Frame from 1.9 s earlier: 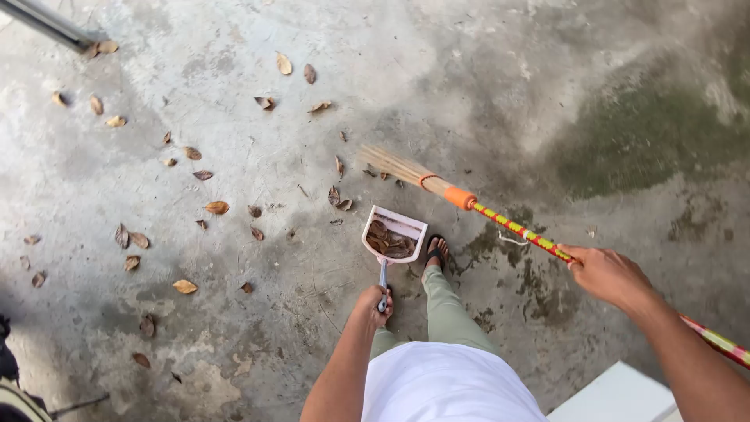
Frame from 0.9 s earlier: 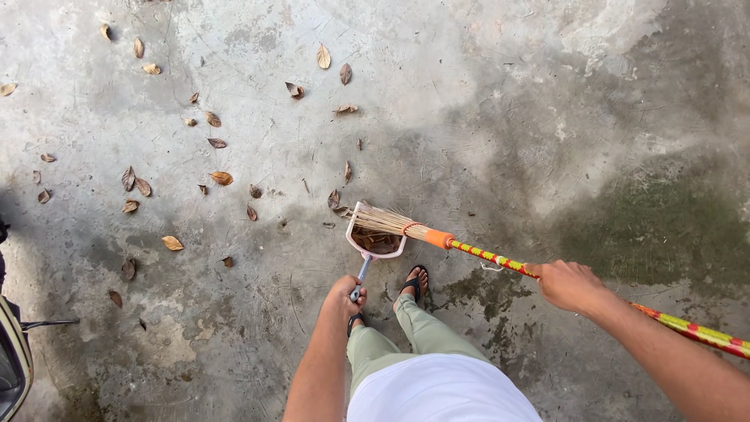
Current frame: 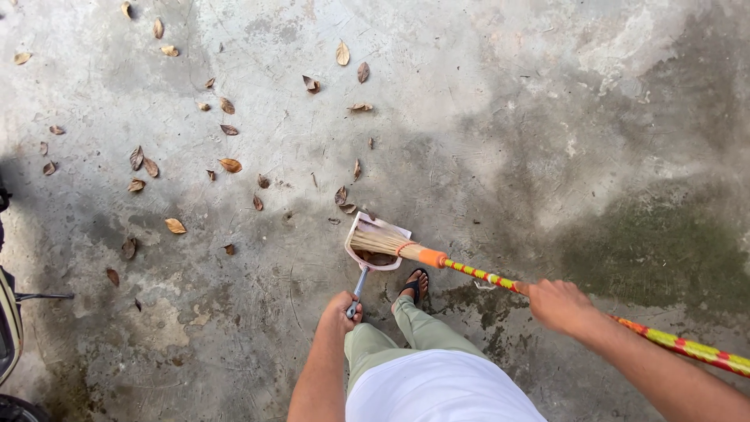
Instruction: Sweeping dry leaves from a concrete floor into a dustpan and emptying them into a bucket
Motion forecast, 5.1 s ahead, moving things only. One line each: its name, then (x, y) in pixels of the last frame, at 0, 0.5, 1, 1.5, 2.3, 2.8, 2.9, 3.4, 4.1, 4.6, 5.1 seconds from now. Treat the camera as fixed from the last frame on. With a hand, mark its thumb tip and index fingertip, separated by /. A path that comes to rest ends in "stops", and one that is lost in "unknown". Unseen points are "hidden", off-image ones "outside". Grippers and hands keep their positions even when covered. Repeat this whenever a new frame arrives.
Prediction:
pink long-handled dustpan: (377, 246) (359, 256) (357, 255) (333, 262) (300, 267) (292, 278) (293, 279) (284, 283) (318, 223) (524, 232) outside
stick broom with red and yellow handle: (441, 260) (432, 232) (409, 283) (383, 225) (329, 305) (335, 259) (335, 258) (324, 318) (427, 300) (576, 386) outside
pile of dry brown leaves: (375, 254) (356, 259) (352, 255) (330, 265) (296, 275) (289, 283) (290, 284) (282, 293) (314, 226) (520, 233) outside
left hand: (356, 300)/(357, 302) (345, 318)/(345, 315) (346, 320)/(346, 319) (317, 337)/(320, 340) (286, 329)/(288, 330) (283, 344)/(286, 344) (282, 343)/(285, 344) (272, 359)/(274, 360) (279, 340)/(278, 334) (416, 333)/(414, 325) (608, 362)/(607, 353)
right hand: (548, 296)/(515, 282) (541, 281)/(521, 267) (516, 314)/(494, 307) (490, 261)/(474, 248) (415, 346)/(407, 338) (415, 315)/(406, 301) (410, 311)/(403, 299) (413, 374)/(405, 355) outside/(469, 413) outside outside

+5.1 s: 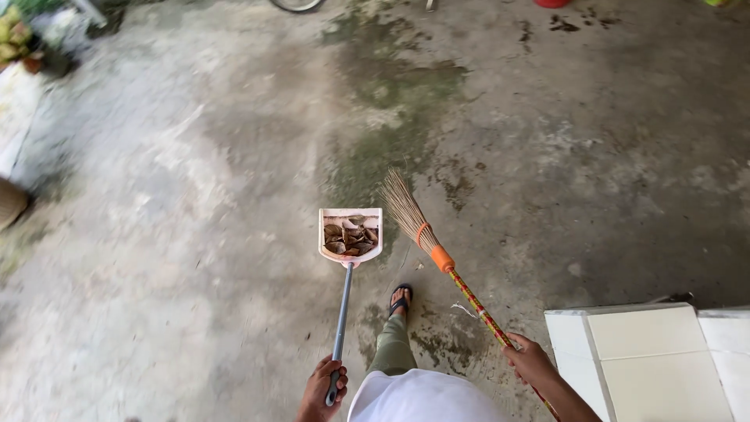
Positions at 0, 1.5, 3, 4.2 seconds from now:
pink long-handled dustpan: (350, 236) outside outside outside
stick broom with red and yellow handle: (448, 266) (667, 26) outside outside
pile of dry brown leaves: (349, 239) (569, 13) outside outside
left hand: (338, 363)/(337, 355) outside outside outside
right hand: (503, 348)/(506, 334) (690, 63)/(683, 77) outside outside

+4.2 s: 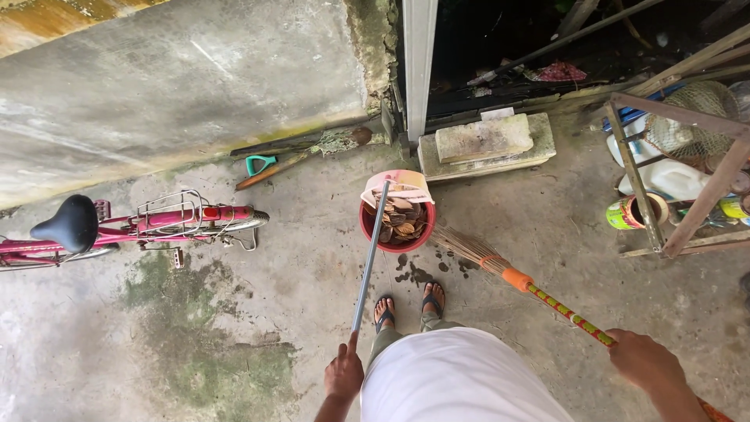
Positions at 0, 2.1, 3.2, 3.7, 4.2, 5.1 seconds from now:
pink long-handled dustpan: (395, 190) (269, 292) outside outside outside outside
stick broom with red and yellow handle: (526, 285) hidden hidden hidden outside outside
left hand: (355, 356)/(354, 330) outside outside outside outside outside

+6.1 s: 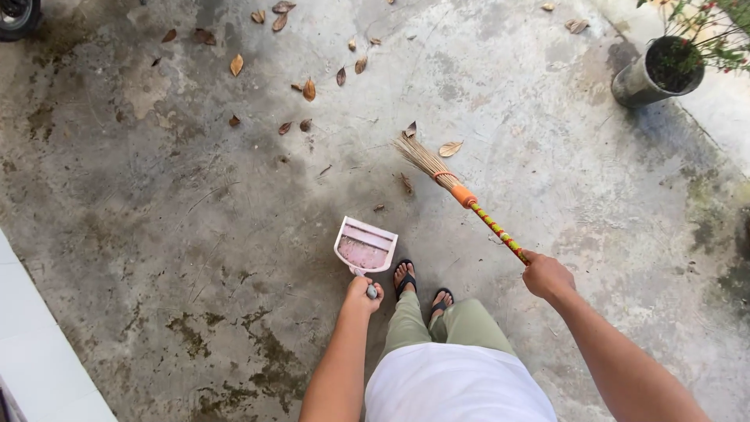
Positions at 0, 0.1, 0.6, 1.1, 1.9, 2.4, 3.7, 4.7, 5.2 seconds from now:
pink long-handled dustpan: (364, 247) (364, 240) (361, 234) (365, 233) (374, 216) (420, 182) (414, 177) (411, 153) (404, 157)
stick broom with red and yellow handle: (470, 202) (461, 198) (419, 258) (456, 228) (469, 217) (535, 139) (514, 189) (489, 96) (485, 136)
pale yellow dry leaf: (450, 149) (450, 149) (450, 149) (450, 149) (450, 149) (474, 113) (405, 178) (401, 155) hidden
oval brown dry leaf: (440, 173) (440, 173) (440, 173) (440, 173) (440, 173) (440, 173) (449, 145) hidden hidden
curled dark dry leaf: (410, 130) (410, 130) (410, 130) (410, 130) (410, 130) (410, 130) (410, 130) (433, 77) hidden
narrow brown dry leaf: (405, 183) (405, 183) (377, 204) (372, 210) (365, 220) hidden hidden hidden hidden
left hand: (372, 280)/(369, 281) (372, 272)/(368, 273) (363, 267)/(360, 263) (359, 274)/(359, 270) (369, 266)/(368, 262) (416, 217)/(415, 220) (402, 218)/(405, 215) (404, 184)/(402, 186) (396, 198)/(395, 201)
right hand: (527, 270)/(519, 255) (517, 264)/(508, 249) (508, 312)/(493, 302) (530, 298)/(517, 284) (567, 302)/(555, 286) (596, 205)/(581, 193) (597, 256)/(582, 248) (560, 134)/(542, 131) (596, 166)/(573, 164)

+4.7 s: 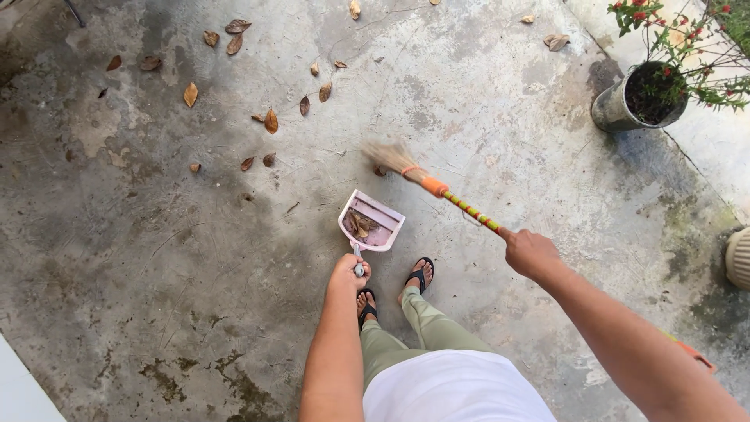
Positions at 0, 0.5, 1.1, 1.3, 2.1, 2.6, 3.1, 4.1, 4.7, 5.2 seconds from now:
pink long-handled dustpan: (370, 223) (362, 230) (282, 245) (274, 243) (238, 211) (228, 185) (218, 180) (164, 192) (144, 192) (136, 191)
stick broom with red and yellow handle: (442, 191) (435, 242) (307, 186) (293, 207) (231, 139) (220, 99) (216, 131) (140, 130) (113, 137) (71, 130)
orange dry leaf: (271, 121) (271, 121) (271, 121) (271, 121) (271, 121) (271, 121) (271, 121) (271, 121) (215, 157) (144, 202)
left hand: (363, 259)/(362, 259) (354, 278)/(353, 278) (286, 290)/(287, 292) (276, 286)/(277, 288) (250, 260)/(252, 260) (233, 220)/(237, 223) (223, 227)/(227, 230) (177, 236)/(178, 236) (154, 229)/(153, 227) (145, 236)/(150, 239)
right hand: (514, 245)/(497, 233) (547, 301)/(526, 285) (395, 218)/(379, 207) (372, 224)/(360, 215) (310, 143)/(305, 141) (284, 80)/(281, 85) (288, 96)/(288, 104) (193, 108)/(202, 113) (156, 110)/(164, 117) (115, 102)/(135, 107)

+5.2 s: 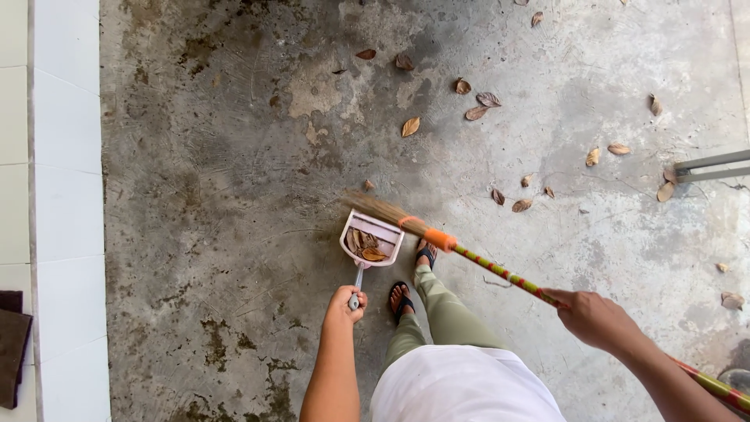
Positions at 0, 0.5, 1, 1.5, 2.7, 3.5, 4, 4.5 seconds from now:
pink long-handled dustpan: (371, 239) (371, 226) (374, 205) (388, 148) (374, 88) (384, 39) (358, 21) (332, 22)
stick broom with red and yellow handle: (449, 244) (442, 209) (470, 191) (514, 77) outside outside outside outside
golden dry leaf: (410, 127) (410, 127) (410, 127) (410, 127) (362, 129) (355, 102) (350, 85) (334, 86)
left hand: (359, 289)/(358, 290) (358, 275)/(357, 277) (357, 260)/(358, 261) (378, 191)/(377, 189) (361, 133)/(359, 131) (375, 77)/(371, 81) (340, 71)/(339, 72) (317, 61)/(319, 62)
right hand: (562, 310)/(545, 295) (536, 231)/(516, 227) (597, 229)/(570, 225) (602, 131)/(572, 122) (561, 42)/(543, 44) outside/(531, 2) outside outside

